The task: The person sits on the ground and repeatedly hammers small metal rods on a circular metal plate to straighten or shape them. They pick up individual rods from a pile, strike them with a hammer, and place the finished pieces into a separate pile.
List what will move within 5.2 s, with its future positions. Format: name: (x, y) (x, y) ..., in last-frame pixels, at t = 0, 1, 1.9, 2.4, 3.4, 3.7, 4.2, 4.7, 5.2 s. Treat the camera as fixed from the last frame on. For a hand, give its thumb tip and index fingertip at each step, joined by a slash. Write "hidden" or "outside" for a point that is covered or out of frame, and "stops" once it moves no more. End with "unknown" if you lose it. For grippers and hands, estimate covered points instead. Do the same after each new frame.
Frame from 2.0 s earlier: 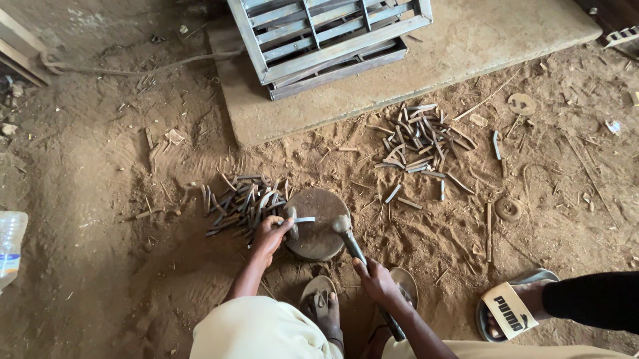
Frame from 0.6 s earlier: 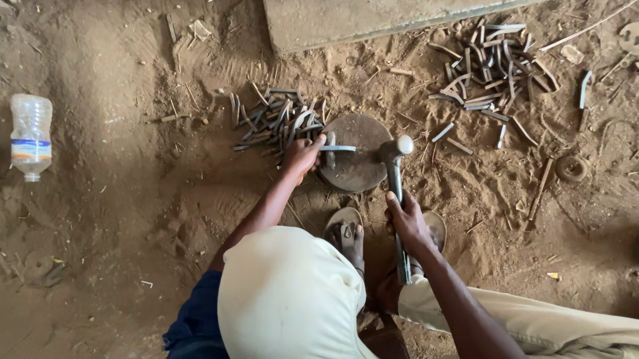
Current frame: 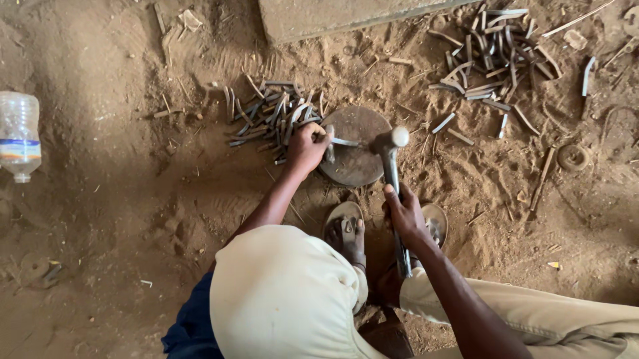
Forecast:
metal-handled hammer: (393, 185) (376, 171) (385, 181) (391, 180) (478, 181) stops
slightly bent blue-grey metal rod: (344, 142) hidden (289, 108) (320, 93) stops
left hand: (331, 133)/(324, 136) (324, 133)/(316, 138) (272, 113)/(271, 123) (260, 87)/(238, 64) (443, 159)/(455, 117) unknown
right hand: (386, 187)/(385, 190) (379, 171)/(379, 177) (377, 181)/(378, 191) (376, 178)/(375, 198) (485, 67)/(506, 46) (463, 76)/(480, 57) (458, 78)/(471, 61) (486, 71)/(495, 52) (469, 75)/(486, 59)

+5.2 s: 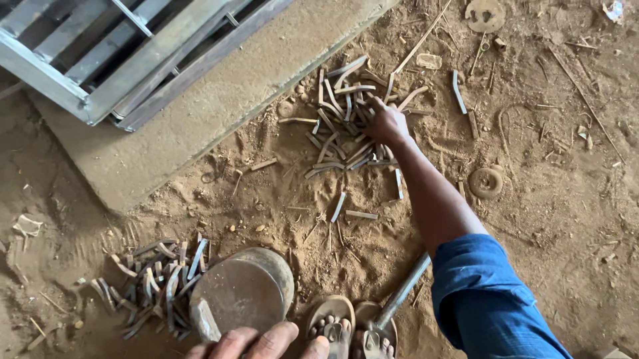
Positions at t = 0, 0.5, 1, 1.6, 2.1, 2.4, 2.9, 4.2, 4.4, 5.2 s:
left hand: outside/(309, 313) outside/(284, 297) outside/(278, 320) outside/(241, 317) outside/(251, 311) outside/(256, 316) outside/(247, 303) outside/(244, 287) outside/(244, 289) outside/(236, 302)
right hand: (359, 122)/(368, 96) (324, 183)/(323, 169) (362, 120)/(369, 116) (366, 127)/(369, 124) (333, 189)/(330, 186) (342, 123)/(349, 102) (334, 136)/(338, 135) (320, 169)/(315, 130) (319, 166)/(322, 132) (312, 182)/(321, 164)

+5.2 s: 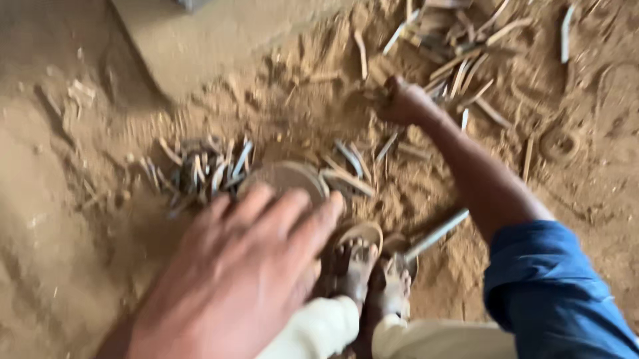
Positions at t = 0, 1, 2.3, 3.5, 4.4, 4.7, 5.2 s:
left hand: (306, 272)/(325, 198) (305, 264)/(318, 192) (314, 289)/(319, 188) (295, 255)/(310, 188) (314, 233)/(327, 174) (313, 229)/(326, 177) (314, 212)/(332, 169)
right hand: (375, 111)/(388, 93) (443, 101)/(446, 63) (430, 105)/(429, 95) (462, 114)/(482, 104) (444, 66)/(473, 51) (437, 63)/(458, 57) (424, 56)/(432, 46)

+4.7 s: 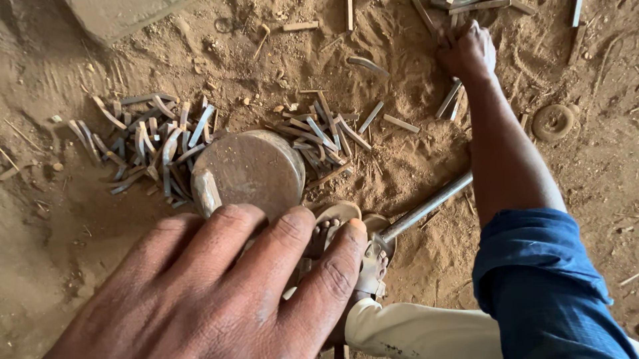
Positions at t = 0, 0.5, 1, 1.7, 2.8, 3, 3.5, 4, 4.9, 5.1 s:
short rusty metal rod: (401, 123) (401, 123) (401, 123) (401, 123) (401, 123) (401, 124) (383, 113) hidden hidden hidden
short grey metal rod: hidden hidden hidden (463, 97) (337, 103) (335, 90) stops
bent brown metal rod: hidden (494, 87) (494, 87) (494, 87) (494, 87) (494, 87) (494, 87) (494, 87) (485, 82) (480, 86)
left hand: (322, 315)/(336, 231) (325, 294)/(347, 226) (298, 314)/(324, 211) (290, 346)/(312, 234) (260, 333)/(306, 246) (270, 343)/(302, 249) (272, 335)/(314, 244) (286, 351)/(335, 248) (285, 353)/(331, 248) (278, 344)/(327, 247)
right hand: (440, 37)/(463, 31) (427, 27)/(438, 15) (367, 98)/(364, 93) (438, 110)/(463, 99) (432, 121)/(435, 119) (408, 130)/(414, 127) (389, 101)/(393, 105) (362, 70)/(371, 71) (495, 99)/(497, 99) (484, 108)/(486, 106)

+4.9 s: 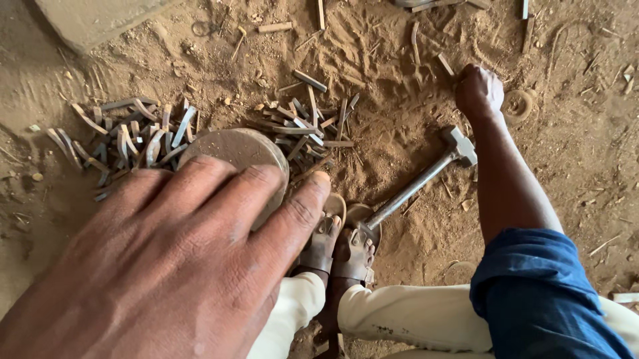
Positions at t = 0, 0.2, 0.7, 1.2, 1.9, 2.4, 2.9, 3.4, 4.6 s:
bent brown metal rod: (448, 68) (444, 71) (426, 23) (413, 4) hidden hidden hidden hidden hidden
left hand: (263, 283)/(299, 182) (256, 277)/(296, 183) (293, 292)/(301, 187) (281, 298)/(295, 179) (306, 240)/(302, 180) (319, 202)/(343, 166) (315, 213)/(338, 164) (249, 254)/(286, 176) (297, 227)/(321, 174)
right hand: (458, 82)/(460, 83) (449, 90)/(451, 89) (425, 45)/(426, 45) (400, 43)/(396, 57) (405, 21)/outside (389, 25)/outside (397, 24)/(406, 1) (343, 101)/(336, 81) (456, 7)/(460, 10)

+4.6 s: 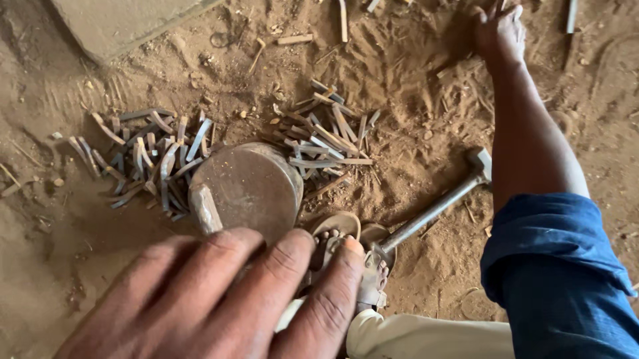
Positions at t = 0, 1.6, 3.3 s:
left hand: (314, 314)/(345, 254) (287, 308)/(318, 245) (276, 344)/(314, 269)
right hand: (495, 12)/(499, 15) (473, 40)/(474, 41) (408, 151)/(410, 141)

